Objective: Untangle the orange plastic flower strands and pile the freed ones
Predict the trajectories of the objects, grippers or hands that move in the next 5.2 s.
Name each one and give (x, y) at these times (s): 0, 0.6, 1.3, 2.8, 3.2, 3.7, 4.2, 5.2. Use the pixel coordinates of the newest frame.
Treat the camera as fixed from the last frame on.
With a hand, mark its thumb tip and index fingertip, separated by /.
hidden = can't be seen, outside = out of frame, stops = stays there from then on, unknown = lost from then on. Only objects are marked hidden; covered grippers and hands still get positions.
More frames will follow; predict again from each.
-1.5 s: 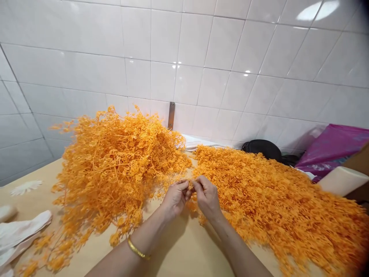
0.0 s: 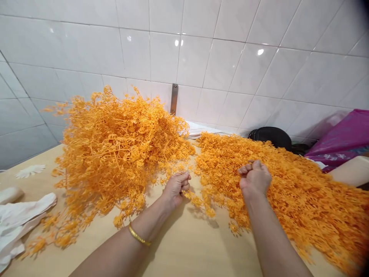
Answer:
orange plastic flower strand: (196, 199) (194, 190) (204, 179) (196, 197) (188, 189) (188, 188) (186, 183) (183, 191)
left hand: (192, 173)/(190, 180) (183, 167)/(185, 171) (184, 168)/(186, 171) (195, 173)/(193, 173) (185, 167)/(182, 170) (184, 168)/(183, 168) (180, 165)/(183, 166) (181, 165)/(181, 163)
right hand: (249, 159)/(244, 162) (198, 177)/(192, 174) (219, 162)/(219, 169) (223, 161)/(222, 168) (199, 170)/(199, 174) (198, 170)/(199, 174) (207, 168)/(207, 168) (192, 186)/(187, 185)

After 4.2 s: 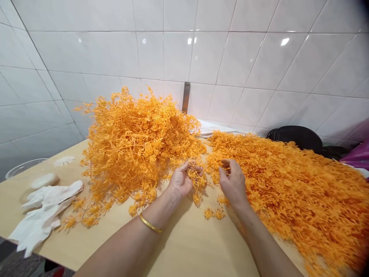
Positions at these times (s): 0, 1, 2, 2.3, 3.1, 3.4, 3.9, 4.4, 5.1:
orange plastic flower strand: (197, 180) (193, 188) (203, 179) (203, 189) (206, 191) (205, 192) (202, 188) (200, 186) (195, 189)
left hand: (190, 162)/(194, 163) (192, 162)/(192, 160) (198, 167)/(202, 167) (205, 175)/(202, 173) (212, 173)/(208, 175) (206, 173)/(205, 174) (202, 170)/(202, 168) (198, 167)/(198, 168) (188, 157)/(189, 161)
right hand: (218, 167)/(218, 167) (203, 184)/(198, 182) (207, 174)/(203, 169) (202, 173)/(204, 171) (215, 162)/(212, 163) (238, 159)/(236, 160) (198, 178)/(203, 184) (201, 184)/(203, 192) (217, 173)/(220, 183)

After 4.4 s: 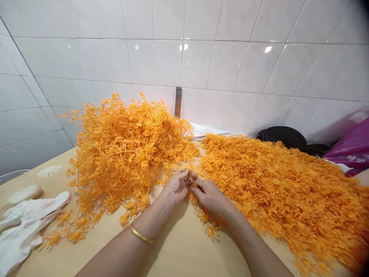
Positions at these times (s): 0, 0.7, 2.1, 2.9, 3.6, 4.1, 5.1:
orange plastic flower strand: (193, 190) (188, 194) (201, 186) (199, 185) (209, 196) (200, 198) (199, 191)
left hand: (190, 171)/(190, 172) (180, 161)/(182, 165) (190, 173)/(189, 170) (189, 168)/(187, 171) (192, 170)/(193, 167) (205, 181)/(204, 185) (199, 179)/(197, 179)
right hand: (194, 188)/(196, 196) (208, 176)/(212, 186) (206, 173)/(206, 173) (206, 172)/(206, 172) (204, 174)/(203, 176) (198, 179)/(199, 185) (202, 172)/(205, 182)

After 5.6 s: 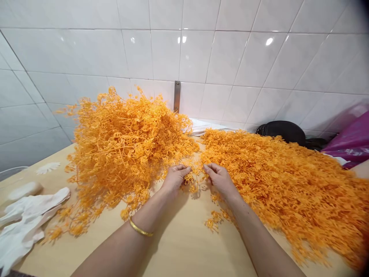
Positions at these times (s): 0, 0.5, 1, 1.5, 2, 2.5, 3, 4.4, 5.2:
orange plastic flower strand: (195, 180) (191, 177) (188, 176) (188, 180) (188, 179) (186, 174) (184, 174) (200, 177) (180, 166)
left hand: (193, 168)/(191, 171) (192, 169)/(189, 170) (193, 170)/(188, 174) (192, 169)/(187, 172) (188, 164)/(187, 167) (190, 168)/(188, 170) (182, 163)/(183, 165) (199, 172)/(198, 179) (191, 165)/(190, 169)
right hand: (205, 164)/(206, 171) (190, 183)/(189, 176) (188, 183)/(190, 184) (188, 187)/(192, 191) (192, 178)/(192, 181) (192, 181)/(188, 180) (200, 169)/(197, 169) (207, 163)/(207, 165) (222, 159)/(224, 160)

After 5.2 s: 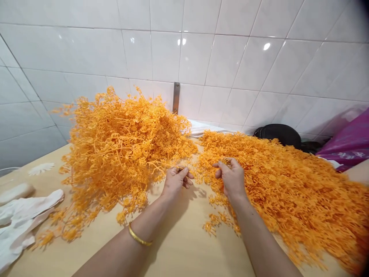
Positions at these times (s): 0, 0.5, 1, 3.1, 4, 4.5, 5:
orange plastic flower strand: (179, 168) (182, 170) (177, 170) (172, 219) outside hidden hidden
left hand: (190, 167)/(188, 171) (187, 165)/(185, 168) (180, 165)/(179, 170) (198, 192)/(198, 192) (286, 202)/(283, 208) unknown
right hand: (220, 161)/(222, 162) (197, 175)/(197, 175) (217, 160)/(221, 166) (227, 216)/(223, 212) unknown

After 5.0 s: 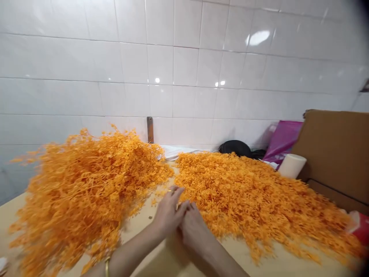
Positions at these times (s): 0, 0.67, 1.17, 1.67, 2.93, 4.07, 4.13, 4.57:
pile of loose orange flower pieces: (251, 194) (250, 186) (241, 173) (238, 174) (192, 177) stops
left hand: (194, 210)/(194, 194) (206, 196)/(196, 173) (203, 177)/(196, 165) (213, 200)/(209, 183) (195, 216)/(194, 213) (73, 218)/(83, 202) (64, 208)/(74, 194) (100, 179)/(103, 187)
right hand: (183, 215)/(181, 211) (233, 193)/(243, 181) (227, 180)/(236, 173) (226, 180)/(236, 173) (224, 202)/(225, 203) (164, 203)/(164, 201) (146, 201)/(146, 202) (123, 193)/(128, 199)

